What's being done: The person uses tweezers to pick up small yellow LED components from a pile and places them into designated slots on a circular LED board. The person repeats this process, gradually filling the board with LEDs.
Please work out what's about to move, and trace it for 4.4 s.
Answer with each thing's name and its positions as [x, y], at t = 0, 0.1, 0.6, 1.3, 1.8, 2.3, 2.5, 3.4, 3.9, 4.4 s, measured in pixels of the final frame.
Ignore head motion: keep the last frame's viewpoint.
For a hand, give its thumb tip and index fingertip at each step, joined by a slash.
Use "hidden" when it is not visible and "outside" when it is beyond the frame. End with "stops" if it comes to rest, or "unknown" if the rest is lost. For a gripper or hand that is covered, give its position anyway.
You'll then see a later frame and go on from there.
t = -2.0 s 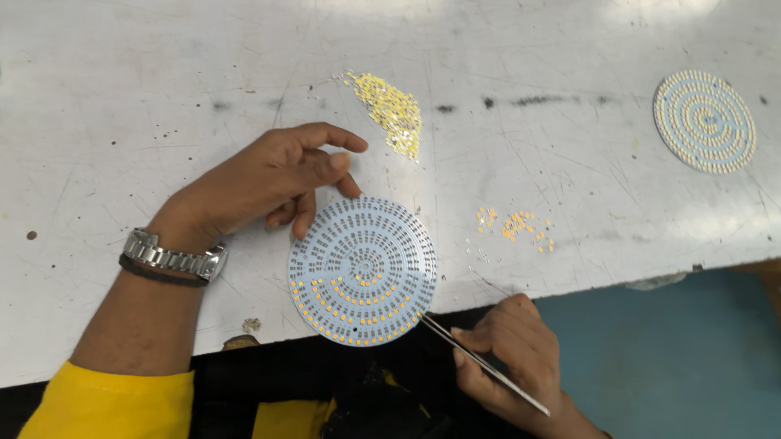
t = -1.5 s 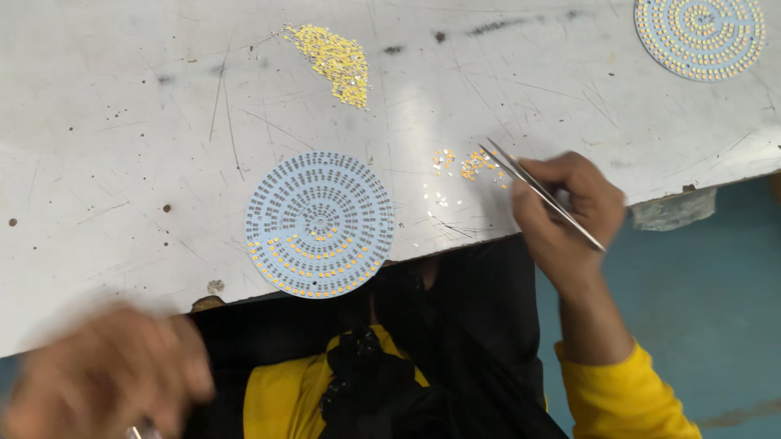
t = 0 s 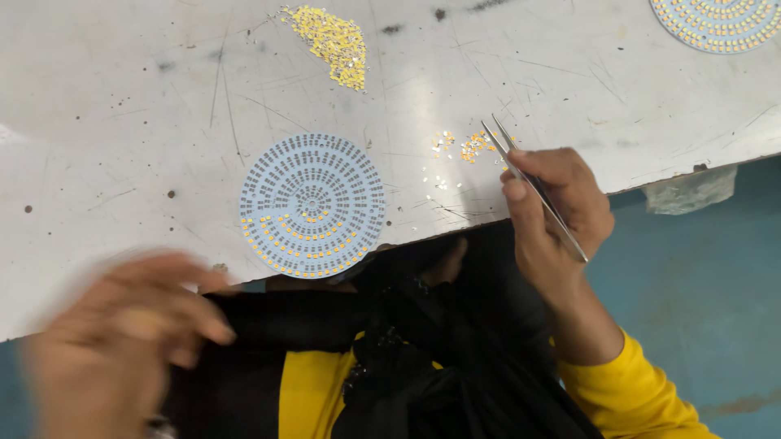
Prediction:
metal tweezers: [538, 191] [543, 210] [566, 218] [508, 200] [581, 215] [629, 109] [632, 141] [624, 147] [572, 273] [585, 246]
left hand: [187, 298]/[200, 254] [90, 234]/[104, 208] [134, 224]/[158, 202] [189, 229]/[197, 187] [213, 71]/[241, 83] [250, 102]/[269, 118] [263, 104]/[285, 125] [256, 106]/[298, 111] [266, 110]/[313, 110] [267, 121]/[305, 122]
right hand: [513, 177]/[513, 162] [521, 204]/[509, 183] [572, 217]/[523, 215] [509, 204]/[472, 191] [578, 209]/[530, 213] [617, 105]/[580, 89] [611, 124]/[598, 98] [627, 157]/[565, 149] [542, 271]/[546, 249] [553, 238]/[564, 226]

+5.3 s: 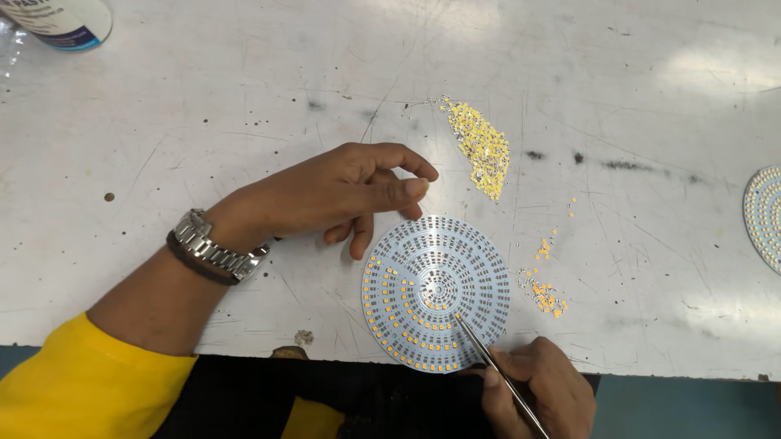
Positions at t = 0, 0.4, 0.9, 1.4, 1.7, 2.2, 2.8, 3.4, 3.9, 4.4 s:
metal tweezers: [504, 377] [517, 371] [584, 370] [588, 343] [584, 346] [538, 351] [591, 350] [588, 322] [614, 354] [516, 386]
left hand: [419, 186]/[429, 179] [423, 185]/[430, 182] [408, 193]/[426, 184] [398, 195]/[414, 189] [403, 201]/[418, 190] [420, 201]/[429, 184] [417, 203]/[426, 190] [406, 206]/[419, 193] [416, 204]/[426, 191] [424, 202]/[433, 183]
right hand: [488, 361]/[501, 353] [491, 352]/[500, 335] [551, 342]/[559, 333] [563, 327]/[566, 317] [561, 331]/[566, 320] [509, 348]/[515, 334] [552, 326]/[553, 313] [562, 312]/[564, 301] [562, 333]/[567, 320] [506, 375]/[517, 365]

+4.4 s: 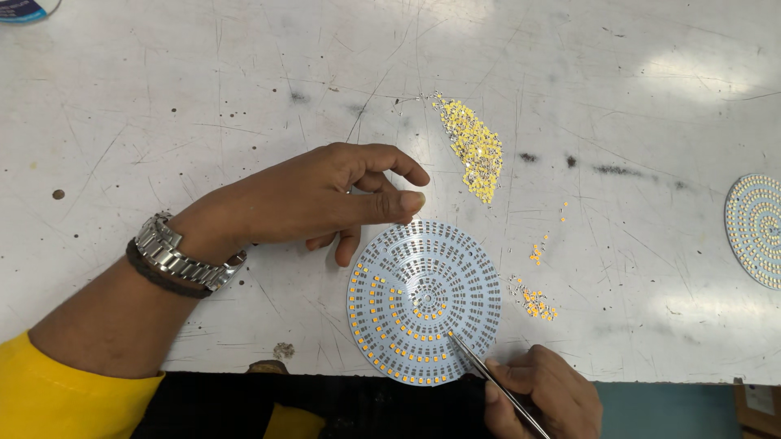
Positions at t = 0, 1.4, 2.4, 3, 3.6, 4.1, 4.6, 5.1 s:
metal tweezers: [500, 388] [553, 353] [496, 394] [594, 370] [578, 368] [584, 361] [589, 365] [523, 370]
left hand: [415, 204]/[422, 181] [398, 206]/[407, 192] [410, 207]/[417, 188] [394, 206]/[403, 193] [391, 207]/[401, 194] [392, 204]/[403, 192] [402, 203]/[411, 186] [407, 198]/[417, 177]
right hand: [490, 376]/[502, 366] [533, 335]/[541, 324] [478, 378]/[491, 368] [566, 348]/[573, 343] [557, 348]/[564, 340] [558, 342]/[565, 330] [559, 348]/[566, 338] [495, 359]/[504, 346]

